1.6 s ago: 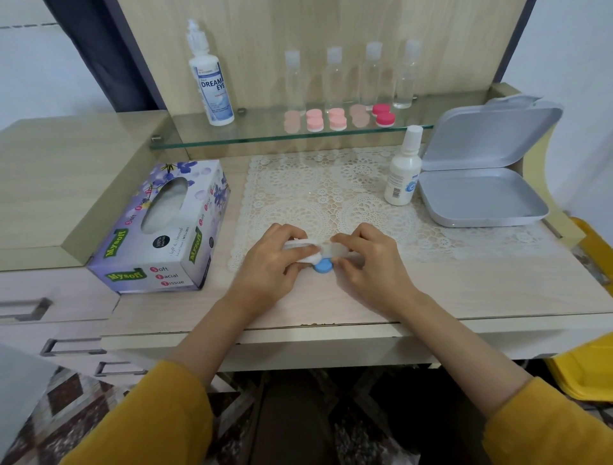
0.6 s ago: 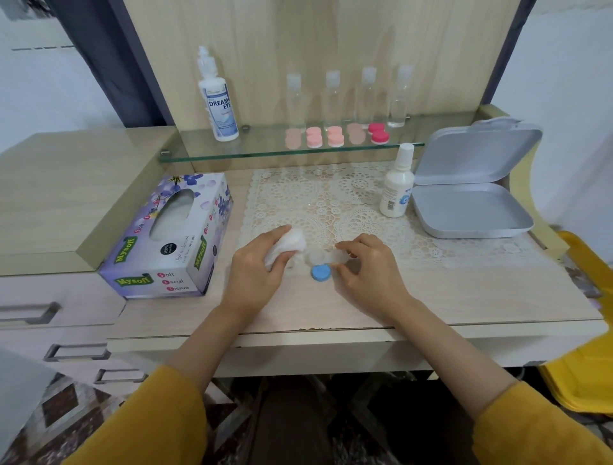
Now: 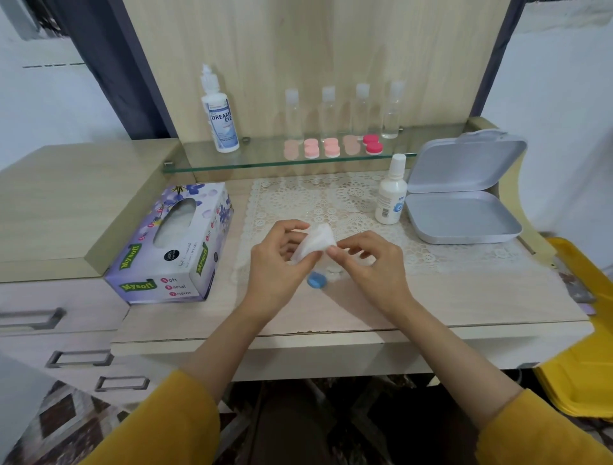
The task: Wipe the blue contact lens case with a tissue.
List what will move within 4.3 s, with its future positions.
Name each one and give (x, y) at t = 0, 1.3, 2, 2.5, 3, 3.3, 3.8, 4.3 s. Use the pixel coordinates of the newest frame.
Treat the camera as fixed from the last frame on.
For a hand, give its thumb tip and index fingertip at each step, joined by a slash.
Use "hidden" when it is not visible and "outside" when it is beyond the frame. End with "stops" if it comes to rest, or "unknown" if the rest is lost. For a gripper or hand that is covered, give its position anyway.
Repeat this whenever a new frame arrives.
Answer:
white tissue: (314, 242) (345, 256) (339, 258) (337, 257) (339, 263) stops
left hand: (323, 250)/(310, 226) (321, 275)/(317, 252) stops
right hand: (324, 248)/(331, 248) (343, 250)/(346, 252) (345, 255)/(335, 249) (334, 268)/(333, 261) (337, 269)/(335, 262) (337, 267)/(334, 263) (336, 267)/(330, 262) (339, 269)/(339, 265)

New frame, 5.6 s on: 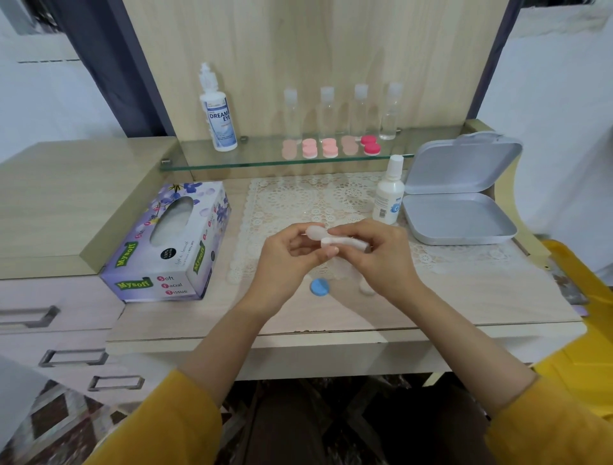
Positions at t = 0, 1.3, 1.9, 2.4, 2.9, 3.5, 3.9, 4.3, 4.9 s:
white tissue: (345, 243) (340, 265) (312, 272) (312, 274) (309, 280) (313, 279) (311, 281) (316, 281) (363, 272)
clear contact lens case base: (321, 234) (346, 229) (342, 249) (339, 252) (336, 253) (328, 248) (331, 247) (329, 238) (329, 249)
left hand: (335, 248)/(329, 228) (316, 250)/(317, 250) (333, 254)/(327, 245) (326, 248)/(326, 241) (326, 258)/(323, 246) (330, 251)/(323, 238) (320, 249)/(321, 237) stops
right hand: (327, 242)/(328, 229) (350, 239)/(350, 226) (349, 252)/(343, 241) (345, 251)/(341, 242) (344, 252)/(338, 242) (338, 249)/(331, 238) (338, 250)/(335, 236) (314, 262)/(336, 270) (344, 254)/(354, 254)

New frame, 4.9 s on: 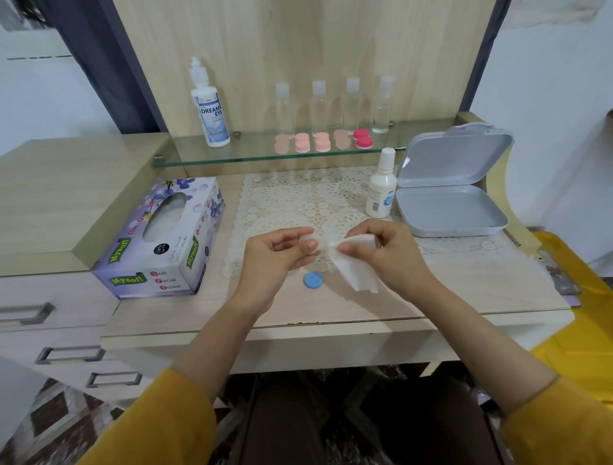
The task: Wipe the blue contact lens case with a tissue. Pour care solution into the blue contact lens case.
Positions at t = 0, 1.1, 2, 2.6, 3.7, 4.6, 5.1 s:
white tissue: (354, 264) (351, 271) (358, 276) (352, 278) (121, 443) outside hidden
clear contact lens case base: (320, 242) (326, 254) (327, 247) (315, 257) stops
left hand: (316, 243)/(315, 227) (326, 252)/(327, 240) (317, 242)/(321, 239) (304, 253)/(301, 234) outside outside (150, 342)/(157, 333)
right hand: (336, 247)/(346, 246) (329, 253)/(340, 254) (337, 259)/(339, 236) (334, 256)/(335, 257) (122, 418)/(116, 422) (73, 463)/(87, 447) (179, 342)/(181, 328)

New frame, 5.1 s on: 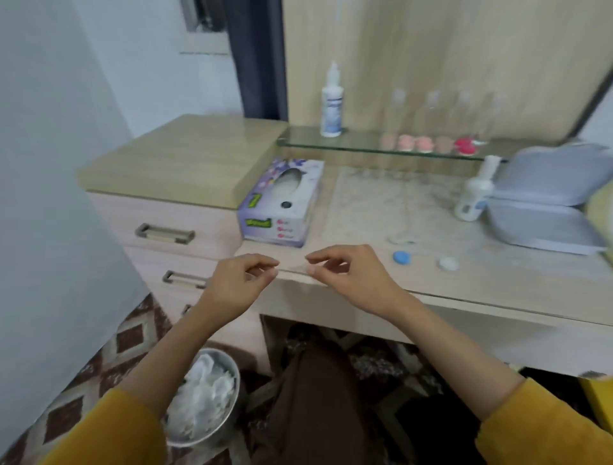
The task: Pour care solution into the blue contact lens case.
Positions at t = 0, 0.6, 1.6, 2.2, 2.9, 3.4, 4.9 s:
small white solution bottle: (474, 197) (474, 197) (476, 213) (486, 231) (479, 232) (468, 231) (439, 229)
white bottle cap: (489, 166) (489, 166) (493, 181) (513, 196) (501, 190) (481, 185) (362, 218)
left hand: (274, 269)/(280, 263) (366, 237)/(364, 223) (366, 230)/(365, 224) (498, 198)/(525, 188) (526, 194)/(488, 189) (509, 183)/(465, 188) (405, 245)/(402, 229)
right hand: (305, 268)/(304, 260) (477, 225)/(480, 220) (465, 207)/(480, 200) (474, 237)/(493, 220) (467, 240)/(487, 221) (454, 240)/(475, 221) (452, 238)/(440, 210)

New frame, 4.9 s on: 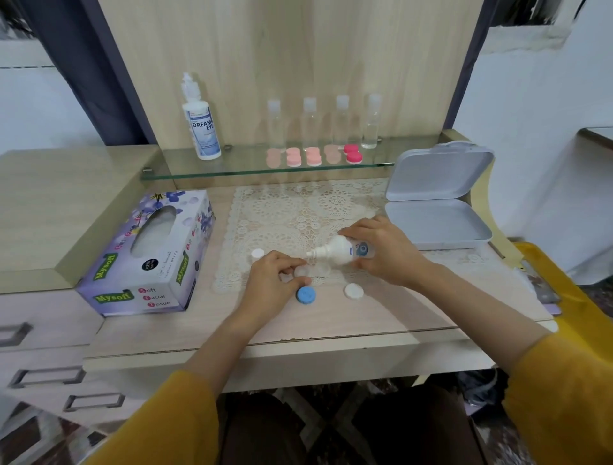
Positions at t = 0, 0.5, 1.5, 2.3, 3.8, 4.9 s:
small white solution bottle: (342, 250) (337, 251) (337, 249) (340, 251) (355, 250) (371, 247)
left hand: (310, 276)/(305, 257) (310, 279)/(304, 260) (309, 279)/(304, 262) (309, 280)/(305, 261) (310, 279)/(304, 261) (268, 262)/(267, 244)
right hand: (355, 259)/(339, 229) (348, 253)/(326, 226) (345, 247)/(325, 224) (351, 254)/(333, 229) (365, 249)/(344, 228) (364, 258)/(379, 224)

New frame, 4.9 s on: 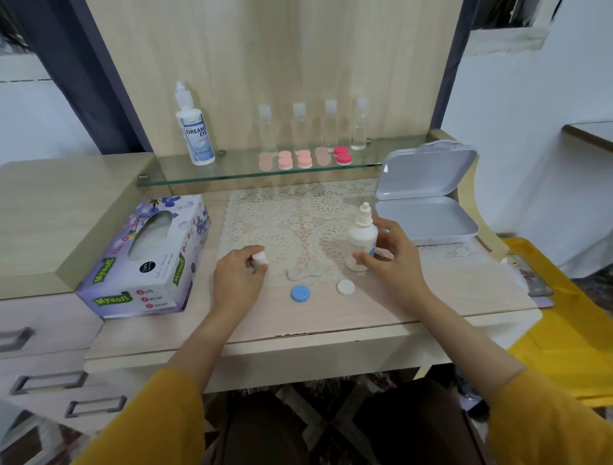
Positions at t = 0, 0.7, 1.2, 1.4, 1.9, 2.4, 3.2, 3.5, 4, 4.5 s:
blue lens case cap: (300, 293) (300, 293) (300, 293) (300, 293) (300, 293) (300, 293) (300, 293) (300, 293) (300, 293) (283, 284)
small white solution bottle: (361, 244) (364, 242) (364, 242) (364, 242) (365, 243) (364, 242) (360, 202) stops
white bottle cap: (259, 258) (369, 199) (367, 203) (367, 207) (368, 206) (366, 208) (364, 170) stops
left hand: (263, 262)/(261, 245) (373, 207)/(377, 188) (379, 211)/(382, 190) (367, 210)/(385, 198) (373, 217)/(384, 192) (351, 202)/(363, 184) (267, 269)/(266, 251) (267, 269)/(267, 252) (306, 301)/(306, 283) (294, 285)/(293, 271)
right hand: (355, 255)/(368, 222) (358, 254)/(371, 218) (356, 253)/(372, 216) (357, 254)/(370, 218) (357, 254)/(372, 217) (355, 255)/(371, 219) (349, 200)/(366, 183) (349, 203)/(371, 182) (315, 267)/(315, 247) (311, 275)/(310, 262)

